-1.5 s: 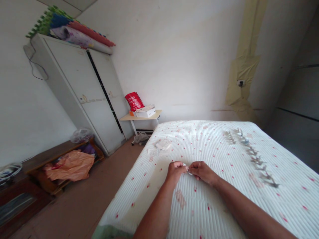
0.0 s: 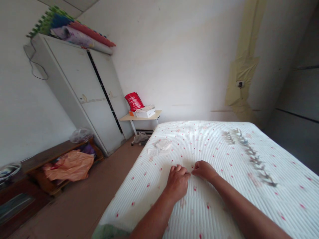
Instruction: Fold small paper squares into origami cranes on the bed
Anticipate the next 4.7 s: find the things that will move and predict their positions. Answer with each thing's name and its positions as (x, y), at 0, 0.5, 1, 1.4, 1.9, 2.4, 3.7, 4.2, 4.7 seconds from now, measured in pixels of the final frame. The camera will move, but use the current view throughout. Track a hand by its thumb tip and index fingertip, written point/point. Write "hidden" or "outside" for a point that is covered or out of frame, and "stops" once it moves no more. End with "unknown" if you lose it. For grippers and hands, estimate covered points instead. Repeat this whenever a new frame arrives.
left hand: (188, 179)/(191, 178) (187, 180)/(191, 178) (188, 179)/(192, 178) (187, 180)/(191, 179) (187, 176)/(189, 176) (189, 176)/(187, 173) (186, 174)/(187, 174) (186, 174)/(187, 174) (186, 173)/(187, 171)

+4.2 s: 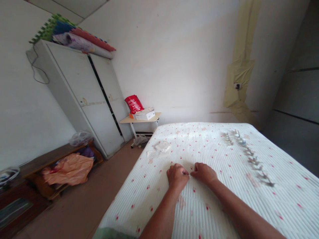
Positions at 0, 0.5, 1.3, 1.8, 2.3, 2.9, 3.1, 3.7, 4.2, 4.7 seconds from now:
right hand: (194, 173)/(196, 173) (195, 173)/(197, 173) (196, 174)/(197, 173) (196, 174)/(197, 174) (196, 174)/(197, 173) (196, 174)/(197, 174) (198, 174)/(197, 173) (195, 173)/(197, 174) (197, 177)/(197, 174) (200, 177)/(196, 175)

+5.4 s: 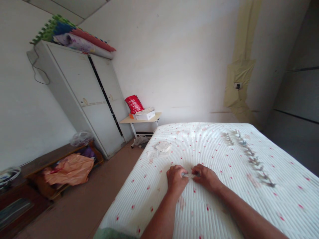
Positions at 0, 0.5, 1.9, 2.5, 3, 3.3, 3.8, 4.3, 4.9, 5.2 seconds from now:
small folded white paper: (189, 175) (189, 176) (187, 169) (187, 170) (187, 171) (186, 171) (185, 169) (185, 169) (187, 173) (187, 174)
left hand: (185, 179)/(188, 174) (185, 179)/(188, 176) (183, 172)/(185, 172) (183, 172)/(185, 173) (184, 173)/(188, 174) (184, 173)/(187, 170) (184, 171)/(184, 165) (184, 172)/(184, 165) (187, 174)/(182, 163) (188, 176)/(184, 163)
right hand: (197, 178)/(194, 176) (198, 179)/(195, 177) (196, 172)/(193, 170) (192, 172)/(189, 172) (191, 171)/(190, 174) (191, 171)/(189, 173) (190, 170)/(190, 175) (189, 170)/(192, 177) (191, 176)/(191, 178) (191, 176)/(191, 175)

